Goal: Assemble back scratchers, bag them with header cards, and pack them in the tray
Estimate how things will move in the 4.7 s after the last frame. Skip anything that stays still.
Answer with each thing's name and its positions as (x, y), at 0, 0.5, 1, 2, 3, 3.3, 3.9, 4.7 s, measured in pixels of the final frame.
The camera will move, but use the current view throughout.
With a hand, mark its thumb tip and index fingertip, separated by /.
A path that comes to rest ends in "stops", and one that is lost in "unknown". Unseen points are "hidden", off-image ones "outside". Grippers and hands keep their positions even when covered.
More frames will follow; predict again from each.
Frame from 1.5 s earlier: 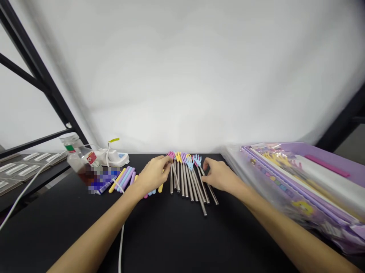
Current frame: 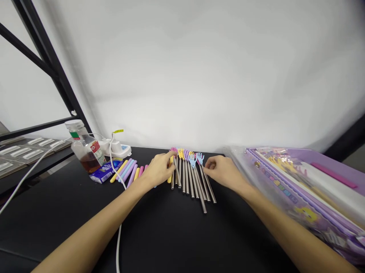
metal rod with yellow claw: hidden hidden (181, 173) (181, 173) (181, 173) (198, 173) (201, 174) (233, 149)
yellow handle: (171, 170) (168, 169) (168, 170) (169, 167) (170, 168) (170, 168) (172, 171) (188, 156)
metal rod with blue claw: (198, 187) (198, 187) (198, 187) (198, 186) (208, 175) (218, 184) stops
left hand: (171, 164)/(179, 155) (168, 165)/(170, 158) (169, 168)/(169, 159) (169, 168)/(177, 159) (170, 168)/(178, 158) (171, 167)/(178, 159) (172, 169)/(181, 163) (189, 157)/(184, 137)
right hand: (206, 170)/(206, 172) (183, 164)/(183, 162) (177, 166)/(178, 164) (196, 166)/(195, 161) (204, 162)/(202, 159) (198, 169)/(196, 165) (194, 164)/(195, 160) (228, 139)/(225, 139)

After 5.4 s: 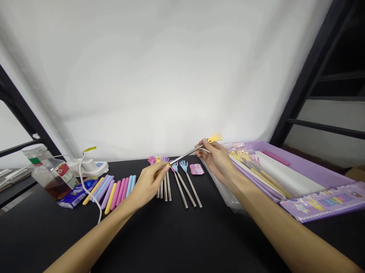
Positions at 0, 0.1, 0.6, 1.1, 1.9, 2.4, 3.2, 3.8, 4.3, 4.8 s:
metal rod with yellow claw: (196, 149) (195, 150) (192, 149) (194, 149) (200, 149) (196, 150) (218, 141) (218, 149) (218, 152) (214, 151)
yellow handle: (161, 170) (162, 170) (161, 171) (162, 172) (164, 163) (168, 164) (211, 178) (210, 180) stops
left hand: (169, 167)/(171, 170) (169, 168)/(171, 170) (168, 169)/(169, 172) (170, 169)/(169, 174) (165, 166)/(167, 161) (170, 165)/(171, 169) (173, 167)/(175, 177) (173, 171)/(177, 173) stops
right hand: (201, 138)/(202, 143) (200, 139)/(201, 145) (199, 141)/(199, 145) (200, 142)/(198, 146) (197, 142)/(201, 145) (196, 145)/(197, 147) (207, 128)/(214, 131) (201, 128)/(220, 145) (199, 133)/(218, 147) (202, 133)/(220, 148)

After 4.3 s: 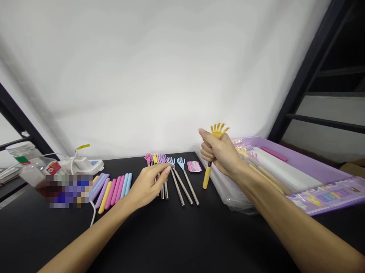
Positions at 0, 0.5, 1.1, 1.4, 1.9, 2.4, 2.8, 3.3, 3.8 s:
metal rod with yellow claw: (214, 147) (212, 146) (213, 146) (212, 146) (209, 147) (209, 149) (208, 149) (211, 147) (230, 134)
yellow handle: (206, 177) (206, 178) (204, 178) (204, 178) (204, 178) (203, 178) (202, 178) (181, 167) (201, 166)
left hand: (169, 169)/(174, 171) (170, 169)/(174, 172) (170, 171)/(174, 171) (169, 171)/(173, 170) (168, 171)/(172, 170) (168, 171)/(172, 169) (167, 171)/(172, 170) (172, 173)/(177, 165) (172, 177)/(175, 173)
right hand: (196, 129)/(216, 143) (199, 129)/(217, 145) (201, 124)/(218, 144) (198, 125)/(216, 145) (194, 128)/(212, 147) (194, 130)/(210, 148) (195, 132)/(212, 149) (216, 123)/(211, 143) (215, 113)/(231, 135)

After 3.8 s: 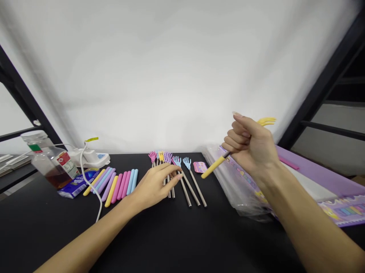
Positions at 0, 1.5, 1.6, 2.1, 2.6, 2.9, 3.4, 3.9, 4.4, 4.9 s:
metal rod with yellow claw: (247, 137) (222, 149) (221, 149) (219, 149) (220, 150) (219, 150) (220, 149) (235, 146) (210, 150) (196, 159)
yellow handle: (213, 168) (213, 178) (212, 178) (211, 178) (211, 179) (211, 178) (212, 178) (210, 178) (177, 167) (162, 169)
left hand: (181, 176)/(183, 172) (179, 176)/(182, 169) (179, 176)/(182, 169) (178, 176)/(182, 168) (179, 176)/(182, 169) (179, 176)/(183, 168) (180, 177)/(184, 170) (182, 177)/(186, 171) (177, 171)/(180, 165) (175, 169)/(178, 164)
right hand: (233, 114)/(247, 138) (200, 140)/(222, 144) (200, 145)/(223, 145) (200, 148)/(219, 147) (200, 148)/(217, 147) (199, 149)/(217, 148) (199, 147)/(220, 147) (229, 122)/(237, 145) (203, 139)/(208, 150) (187, 160)/(190, 161)

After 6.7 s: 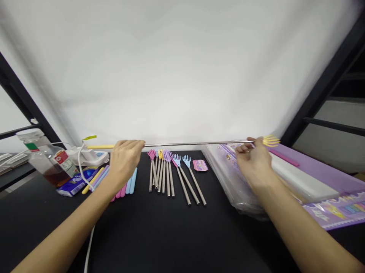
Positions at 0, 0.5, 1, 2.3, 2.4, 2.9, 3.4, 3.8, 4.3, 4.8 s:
metal rod with yellow claw: (202, 143) (207, 142) (189, 153) (212, 138) (212, 138) (201, 142) (191, 146) (200, 135) (204, 138) (204, 140)
yellow handle: (104, 147) (134, 152) (156, 160) (110, 142) (109, 140) (140, 152) (150, 158) (96, 136) (105, 138) (153, 151)
left hand: (143, 147)/(147, 146) (152, 150)/(153, 149) (173, 160)/(173, 155) (128, 142)/(128, 140) (127, 141)/(128, 138) (165, 149)/(166, 149) (167, 156)/(165, 164) (112, 134)/(117, 134) (126, 139)/(129, 139) (172, 148)/(164, 161)
right hand: (255, 135)/(248, 139) (245, 133)/(240, 136) (187, 148)/(188, 152) (286, 131)/(277, 130) (293, 132)/(282, 130) (223, 129)/(221, 137) (200, 134)/(199, 140) (266, 131)/(257, 130) (272, 132)/(258, 134) (221, 129)/(214, 135)

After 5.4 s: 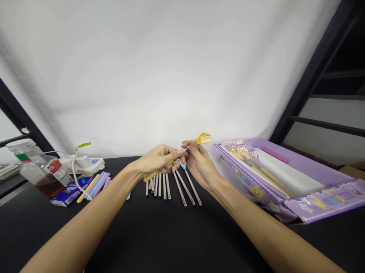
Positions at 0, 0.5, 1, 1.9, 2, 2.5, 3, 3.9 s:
metal rod with yellow claw: (192, 145) (193, 145) (188, 149) (203, 156) (202, 156) (191, 140) (166, 133) (178, 164)
yellow handle: (158, 171) (159, 156) (157, 164) (180, 170) (179, 171) (195, 179) (187, 158) (208, 160)
small clear plastic bag: hidden hidden hidden hidden hidden (200, 156) (177, 145) (146, 156)
left hand: (187, 151)/(182, 167) (185, 149)/(184, 154) (187, 153)/(186, 156) (199, 163)/(200, 166) (198, 162)/(199, 166) (195, 147)/(199, 153) (175, 138)/(177, 141) (153, 148)/(138, 139)
right hand: (194, 140)/(184, 147) (194, 140)/(185, 145) (201, 139)/(199, 139) (226, 164)/(221, 160) (225, 169)/(218, 163) (207, 162)/(199, 159) (184, 160)/(183, 164) (199, 163)/(197, 163)

